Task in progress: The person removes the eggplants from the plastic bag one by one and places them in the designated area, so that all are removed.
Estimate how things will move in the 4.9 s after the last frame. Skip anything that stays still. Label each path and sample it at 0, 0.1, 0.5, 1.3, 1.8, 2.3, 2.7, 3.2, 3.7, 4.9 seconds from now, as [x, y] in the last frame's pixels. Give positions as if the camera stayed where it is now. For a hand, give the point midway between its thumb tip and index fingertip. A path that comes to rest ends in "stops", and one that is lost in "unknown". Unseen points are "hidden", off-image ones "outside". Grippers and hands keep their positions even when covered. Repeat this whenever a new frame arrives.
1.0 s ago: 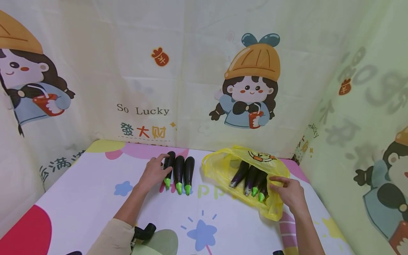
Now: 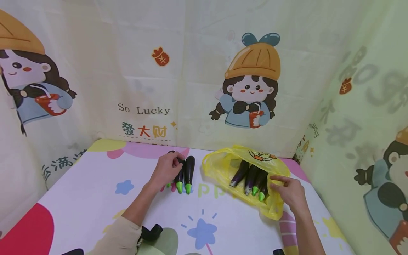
left hand: [182, 164] [186, 164] [198, 168] [219, 171] [229, 173] [236, 174] [243, 174] [245, 174] [245, 176] [243, 177]

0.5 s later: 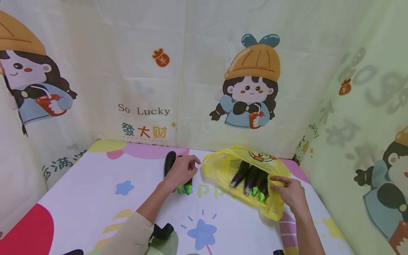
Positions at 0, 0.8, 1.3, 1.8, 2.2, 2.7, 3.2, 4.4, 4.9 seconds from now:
left hand: [198, 168] [219, 171] [229, 174] [236, 174] [243, 174] stops

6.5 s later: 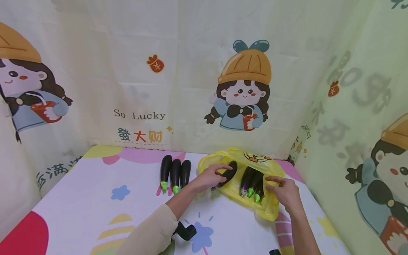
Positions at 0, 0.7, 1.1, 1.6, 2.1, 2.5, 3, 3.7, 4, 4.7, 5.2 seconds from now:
dark purple eggplant with gray tip: [228, 175] [221, 181] [212, 183] [201, 181] [188, 178] [173, 171] [159, 168] [149, 166] [152, 167] stops
left hand: [230, 176] [224, 183] [216, 186] [204, 183] [192, 179] [180, 172] [165, 167] [154, 169] stops

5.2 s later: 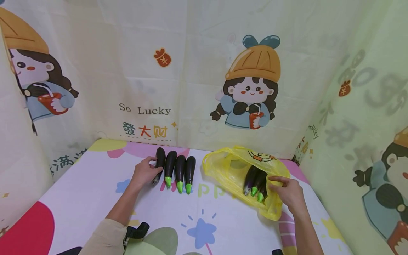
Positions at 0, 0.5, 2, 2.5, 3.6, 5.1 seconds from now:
dark purple eggplant with gray tip: [159, 164] [159, 165] [161, 165] [168, 164] stops
left hand: [156, 166] [155, 166] [154, 162] [167, 162] [197, 171] [237, 178]

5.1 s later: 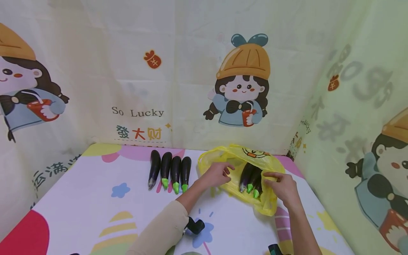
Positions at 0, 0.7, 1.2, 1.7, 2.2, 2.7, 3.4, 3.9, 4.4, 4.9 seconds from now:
dark purple eggplant with gray tip: [245, 176] [245, 176] [245, 176] [246, 175] [246, 176] [246, 175] [243, 174] [243, 174] [242, 173] [237, 169]
left hand: [232, 177] [243, 176] [249, 177] [252, 177] [252, 177] [251, 177] [246, 176] [246, 177] [244, 175] [240, 171]

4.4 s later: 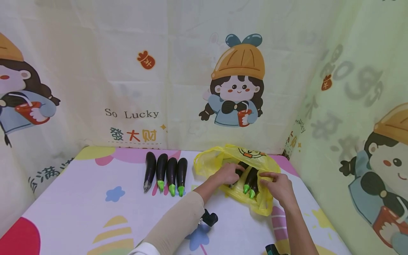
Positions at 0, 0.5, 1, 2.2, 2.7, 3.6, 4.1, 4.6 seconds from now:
dark purple eggplant with gray tip: [238, 173] [234, 170] [232, 170] [210, 177] [198, 177] [175, 169] [162, 164] [150, 164]
left hand: [240, 175] [237, 171] [235, 174] [213, 183] [199, 182] [176, 174] [164, 171] [151, 166]

